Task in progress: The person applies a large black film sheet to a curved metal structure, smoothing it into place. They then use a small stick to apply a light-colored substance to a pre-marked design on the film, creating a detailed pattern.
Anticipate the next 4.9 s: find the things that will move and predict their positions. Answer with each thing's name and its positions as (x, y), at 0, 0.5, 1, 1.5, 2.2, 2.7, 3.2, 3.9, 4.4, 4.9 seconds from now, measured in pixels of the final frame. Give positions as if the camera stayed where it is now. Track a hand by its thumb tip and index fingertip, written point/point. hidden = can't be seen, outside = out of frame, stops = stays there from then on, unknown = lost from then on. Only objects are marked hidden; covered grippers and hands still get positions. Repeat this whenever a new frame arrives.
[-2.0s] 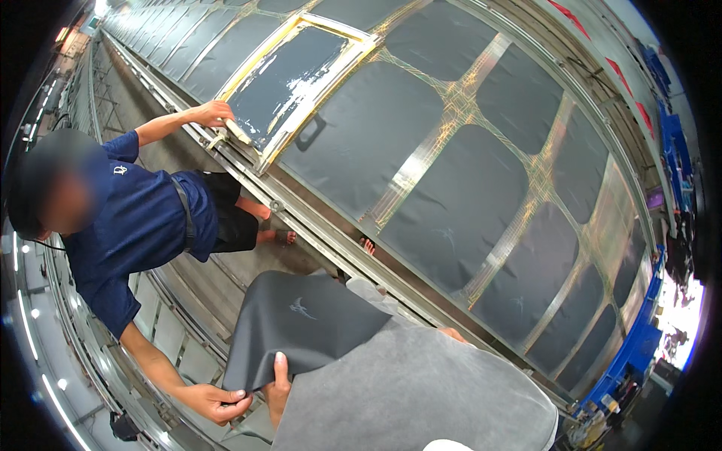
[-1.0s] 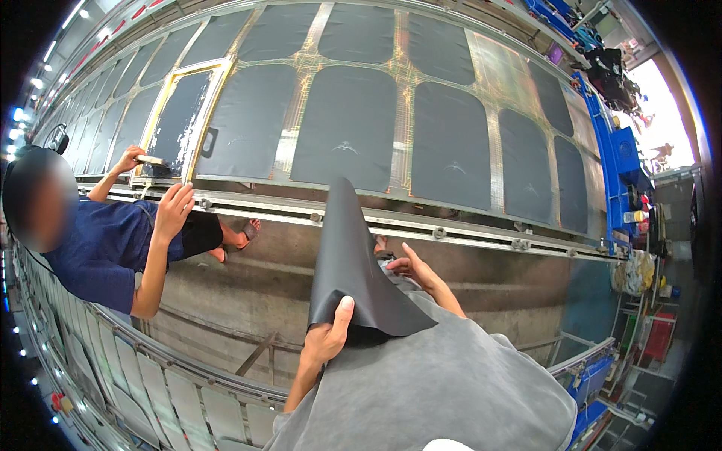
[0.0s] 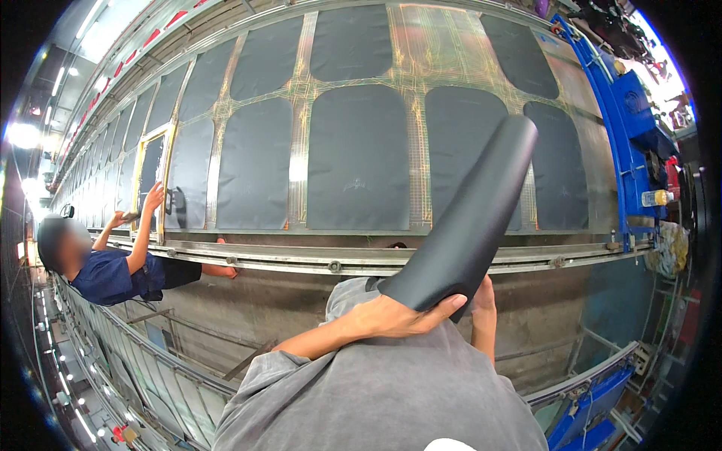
black film sheet with printed logo: (465, 231) (447, 222) (434, 233) (463, 257) (431, 248) (425, 134) (416, 168) (413, 178) stops
left hand: (458, 306)/(454, 291) (441, 269)/(432, 266) (435, 264)/(423, 261) (387, 241)/(396, 239) (321, 257)/(350, 229) (330, 118)/(336, 113) (365, 196)/(355, 190) (362, 205)/(360, 201) stops
right hand: (480, 268)/(462, 257) (494, 258)/(484, 236) (501, 256)/(493, 234) (531, 263)/(518, 236) (537, 285)/(519, 257) (519, 128)/(511, 120) (465, 193)/(470, 190) (464, 205)/(466, 204) stops

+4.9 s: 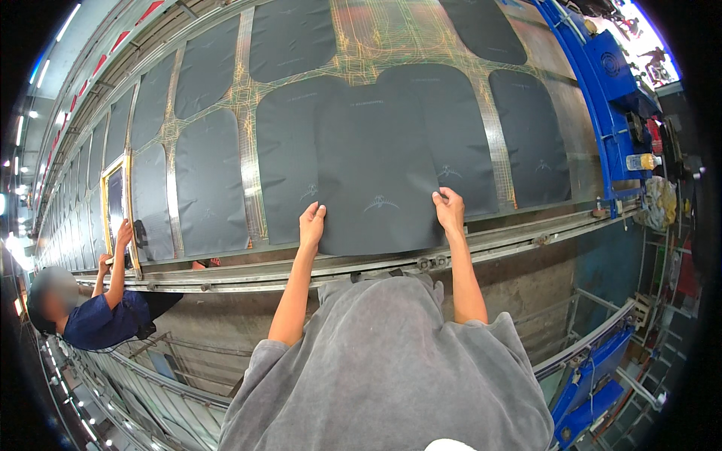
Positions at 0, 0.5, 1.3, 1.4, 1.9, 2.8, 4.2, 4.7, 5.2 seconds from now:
black film sheet with printed logo: (376, 171) (372, 172) (375, 173) (374, 169) (384, 195) (386, 219) (394, 215) (407, 157) outside
left hand: (323, 206)/(324, 201) (320, 206)/(322, 203) (321, 206)/(323, 203) (319, 204)/(320, 199) (284, 195)/(285, 181) (281, 216)/(295, 195) (282, 215)/(297, 202) (292, 203)/(303, 183) (309, 219)/(317, 214)
right hand: (434, 193)/(437, 190) (432, 191)/(434, 188) (435, 193)/(435, 191) (435, 191)/(436, 187) (479, 172)/(479, 161) (543, 189)/(544, 172) (542, 190)/(543, 174) (499, 61)/(488, 52) outside

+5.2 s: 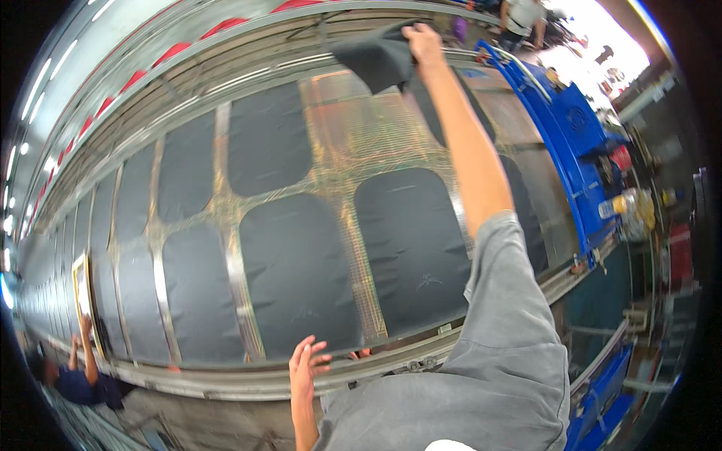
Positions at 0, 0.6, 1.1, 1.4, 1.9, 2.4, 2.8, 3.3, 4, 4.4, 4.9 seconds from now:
black film sheet with printed logo: (378, 56) (365, 128) (365, 128) (365, 128) (360, 120) (336, 68) (371, 89) (421, 111) stops
left hand: (307, 346)/(313, 338) (312, 333)/(316, 327) (346, 351)/(352, 344) (359, 336)/(363, 331) (294, 150)/(288, 156) (289, 104)/(296, 105) (303, 90)/(301, 94) (336, 218)/(336, 218) (503, 358)/(500, 352) (600, 282)/(597, 279) (619, 254)/(614, 251)
right hand: (402, 30)/(410, 25) (436, 148)/(442, 144) (454, 344)/(447, 337) (456, 307)/(446, 303) (398, 157)/(398, 164) (360, 47)/(352, 52) (414, 77)/(410, 80) (456, 219)/(446, 221) (559, 309)/(552, 311) (618, 215)/(616, 215) (608, 196)/(610, 197)

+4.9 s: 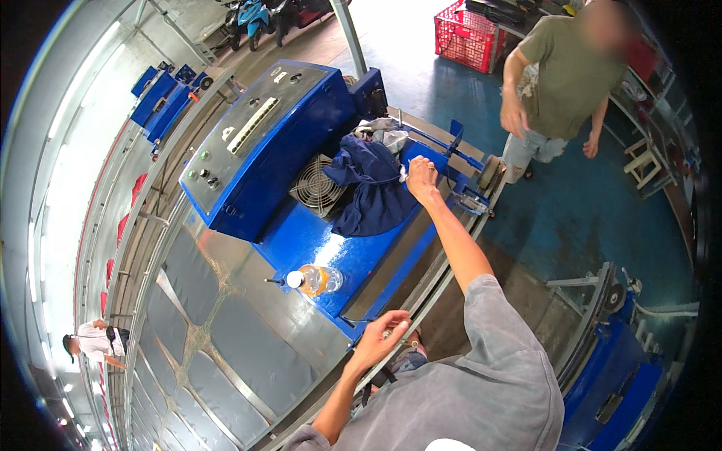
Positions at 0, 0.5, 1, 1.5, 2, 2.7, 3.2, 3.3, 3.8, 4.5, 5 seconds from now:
small white cotton wad: (403, 174) (350, 319) outside outside outside outside outside outside outside hidden hidden
left hand: (409, 325)/(411, 315) (387, 375)/(385, 364) outside outside outside outside outside outside outside outside outside
right hand: (415, 168)/(421, 165) (426, 153)/(427, 154) outside outside outside outside outside outside outside outside outside

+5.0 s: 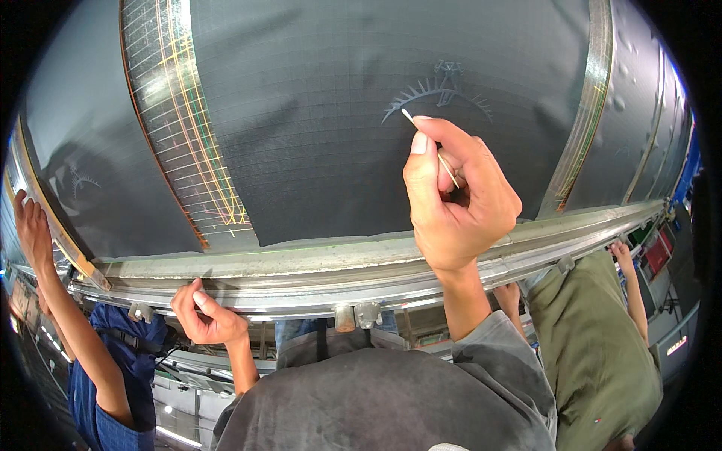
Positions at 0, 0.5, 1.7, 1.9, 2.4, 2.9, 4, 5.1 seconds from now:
thin wooden swab stick with white tip: (431, 148) (427, 147) (428, 147) (430, 148) (434, 182) (306, 293) (418, 131) (410, 116)
left hand: (195, 292)/(196, 281) (197, 292)/(198, 281) (196, 295)/(197, 282) (194, 294)/(196, 282) (195, 293)/(195, 282) (305, 292)/(293, 282) (232, 174)/(215, 151) (232, 170)/(217, 154)
right hand: (420, 139)/(426, 120) (423, 137)/(420, 118) (420, 141)/(422, 122) (420, 142)/(421, 123) (414, 180)/(418, 159) (325, 296)/(319, 281) (429, 147)/(434, 132) (421, 144)/(418, 133)

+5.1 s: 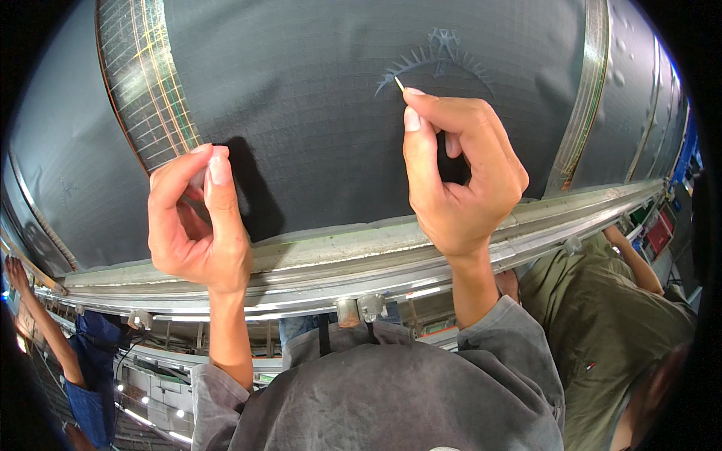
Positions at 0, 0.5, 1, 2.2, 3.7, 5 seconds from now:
thin wooden swab stick with white tip: (405, 92) (404, 94) hidden (400, 97) (484, 115) (448, 102)

